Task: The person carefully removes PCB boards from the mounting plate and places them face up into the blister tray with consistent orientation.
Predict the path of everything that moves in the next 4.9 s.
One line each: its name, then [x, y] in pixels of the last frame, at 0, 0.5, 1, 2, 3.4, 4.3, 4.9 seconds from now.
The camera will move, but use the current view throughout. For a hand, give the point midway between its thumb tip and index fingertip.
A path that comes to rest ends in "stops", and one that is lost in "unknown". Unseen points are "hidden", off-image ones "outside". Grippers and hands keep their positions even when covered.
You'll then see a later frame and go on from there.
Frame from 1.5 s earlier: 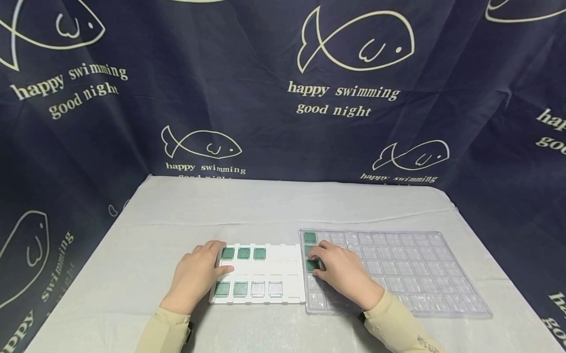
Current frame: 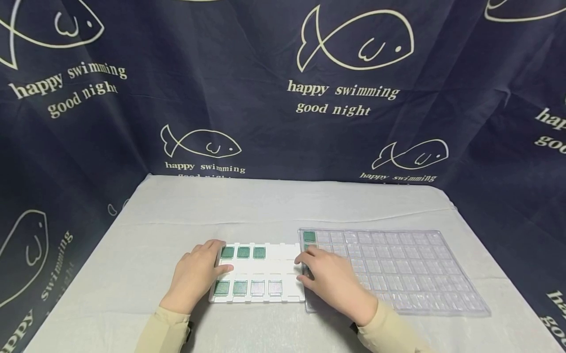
small green square PCB: [275, 287] [275, 287] [275, 287] [276, 287] [277, 285] [283, 284] [295, 283]
right hand: [303, 274] [288, 282] [282, 284] [280, 290] [281, 286] [287, 285] [299, 285]

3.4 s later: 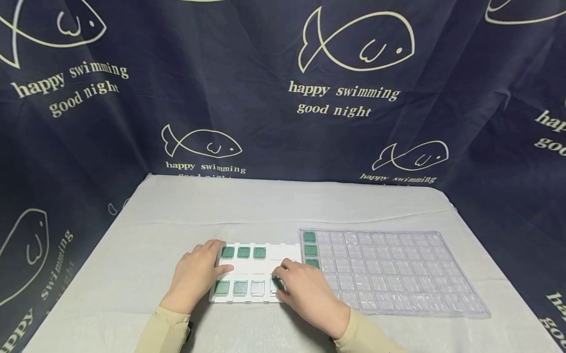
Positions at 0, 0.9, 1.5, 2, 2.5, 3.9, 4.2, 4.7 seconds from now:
small green square PCB: [277, 285] [283, 284] [295, 283] [309, 280] stops
right hand: [281, 286] [287, 286] [299, 286] [313, 282] stops

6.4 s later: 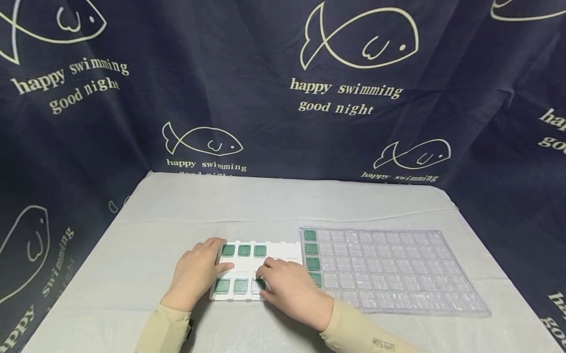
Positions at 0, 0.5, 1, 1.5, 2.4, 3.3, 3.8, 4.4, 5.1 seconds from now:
small green square PCB: [258, 285] [259, 285] [259, 285] [260, 284] [265, 282] [281, 288] [301, 292] [317, 294] [317, 296]
right hand: [265, 286] [264, 288] [263, 287] [265, 284] [269, 284] [284, 292] [306, 296] [320, 297] [321, 298]

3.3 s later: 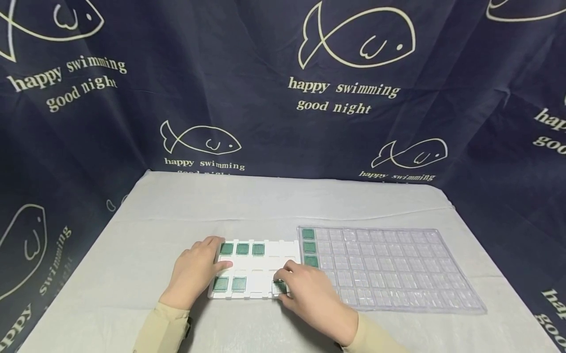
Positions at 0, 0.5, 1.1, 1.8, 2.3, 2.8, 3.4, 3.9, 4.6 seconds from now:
small green square PCB: [279, 286] [299, 290] [315, 292] stops
right hand: [283, 290] [304, 294] [318, 295] [319, 296] [318, 296] [317, 297] [317, 297] [314, 288] [305, 275]

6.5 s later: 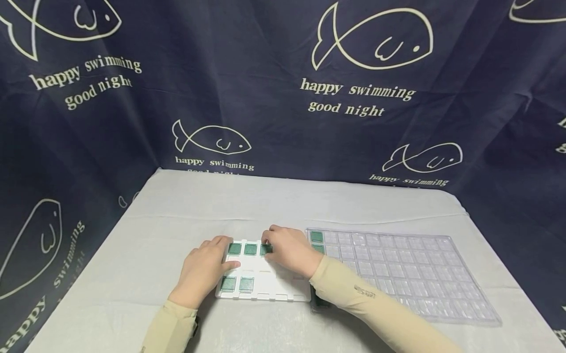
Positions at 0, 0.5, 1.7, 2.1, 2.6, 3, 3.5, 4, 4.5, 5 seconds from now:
small green square PCB: [267, 249] [267, 249] [270, 249] [279, 248] [298, 245] [313, 243] [325, 238] [330, 237] stops
right hand: [269, 252] [269, 252] [275, 251] [284, 251] [302, 249] [318, 245] [330, 241] [336, 239] stops

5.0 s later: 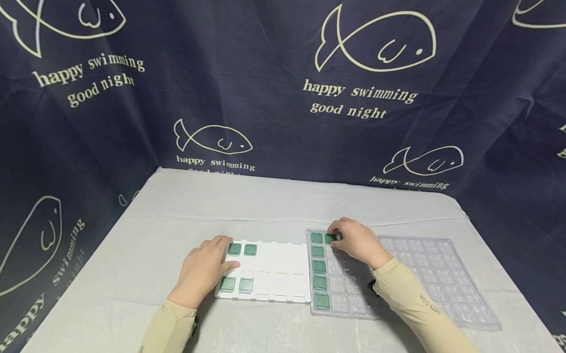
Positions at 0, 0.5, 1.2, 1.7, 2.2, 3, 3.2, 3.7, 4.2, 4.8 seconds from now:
right hand: [336, 241] [336, 241] [332, 240] [324, 241] [311, 242] [292, 242] [287, 241] [271, 244] [256, 248] [252, 251]

